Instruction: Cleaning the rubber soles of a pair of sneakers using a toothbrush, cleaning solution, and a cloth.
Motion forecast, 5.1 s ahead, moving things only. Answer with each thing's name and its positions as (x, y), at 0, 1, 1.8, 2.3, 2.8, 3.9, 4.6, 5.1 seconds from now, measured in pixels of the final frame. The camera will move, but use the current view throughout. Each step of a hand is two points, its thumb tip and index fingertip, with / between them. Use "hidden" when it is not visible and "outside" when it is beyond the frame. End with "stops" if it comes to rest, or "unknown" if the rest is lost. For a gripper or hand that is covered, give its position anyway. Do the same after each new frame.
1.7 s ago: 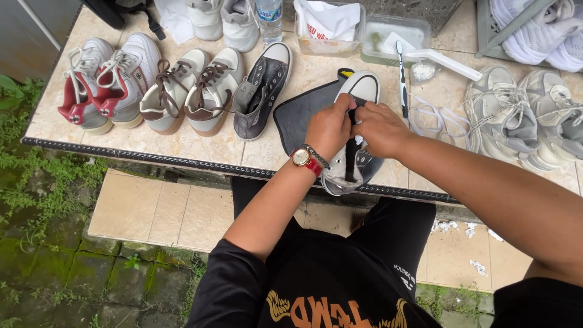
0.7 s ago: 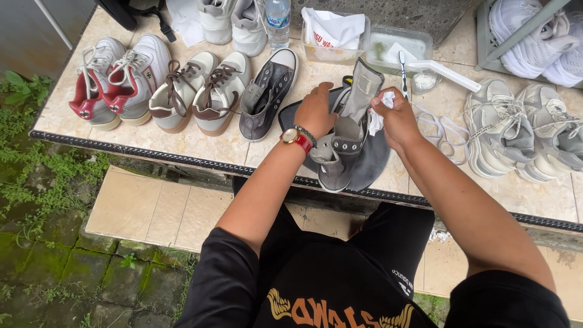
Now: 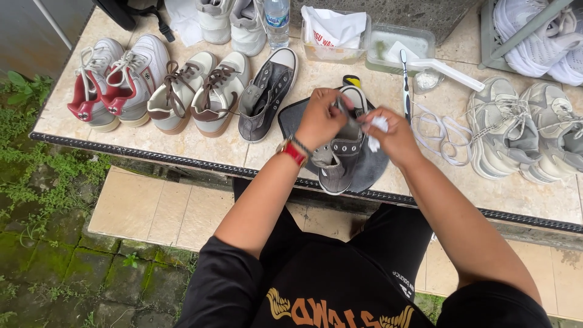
crumpled white wipe: (377, 128) (364, 97) (352, 119) (354, 126) (350, 125) (347, 121) (350, 120) (348, 125)
left hand: (341, 117)/(350, 106) (339, 160)/(336, 159) (355, 171)/(347, 159) (354, 169)/(348, 153) (354, 167)/(347, 156) (358, 166)/(346, 160) (357, 167)/(348, 161) (358, 164)/(347, 144)
right hand: (362, 125)/(366, 120) (359, 102)/(363, 93) (355, 125)/(354, 117) (352, 129)/(355, 121) (352, 125)/(353, 124) (348, 124)/(350, 120) (352, 124)/(354, 124) (349, 131)/(349, 122)

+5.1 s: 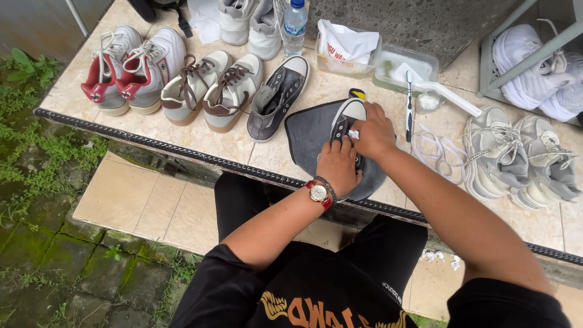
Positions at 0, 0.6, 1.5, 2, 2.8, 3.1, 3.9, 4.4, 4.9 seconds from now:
crumpled white wipe: (353, 134) (356, 132) (359, 113) (350, 125) (347, 136) (348, 134) (349, 137) (350, 135) (354, 131)
left hand: (360, 171)/(351, 151) (366, 171)/(354, 147) (345, 137)/(344, 122) (342, 137)/(344, 125) (346, 140)/(342, 110) (342, 140)/(342, 118) (342, 139)/(342, 124) (342, 141)/(340, 130) (342, 139)/(342, 133)
right hand: (353, 139)/(354, 131) (357, 133)/(355, 127) (363, 117)/(368, 113) (350, 130)/(349, 124) (345, 141)/(343, 135) (347, 139)/(346, 130) (349, 138)/(350, 139) (353, 134)/(351, 136) (362, 132)/(360, 132)

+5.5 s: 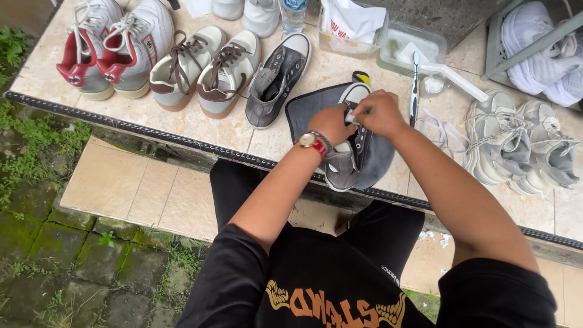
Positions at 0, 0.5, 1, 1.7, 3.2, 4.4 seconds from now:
dark gray canvas sneaker with white toe cap: (349, 138) (351, 136) (351, 136) (352, 136) (354, 137) (372, 134)
crumpled white wipe: (351, 117) (395, 110) (406, 109) stops
left hand: (356, 126)/(344, 112) (339, 134)/(342, 130) (332, 148)/(343, 141) (345, 147)/(344, 137) (340, 159)/(349, 158) (350, 135)/(358, 120)
right hand: (356, 116)/(356, 115) (397, 113)/(400, 109) (375, 141)/(369, 134) (362, 155)/(360, 143) (374, 155)/(379, 159) (346, 167)/(348, 153)

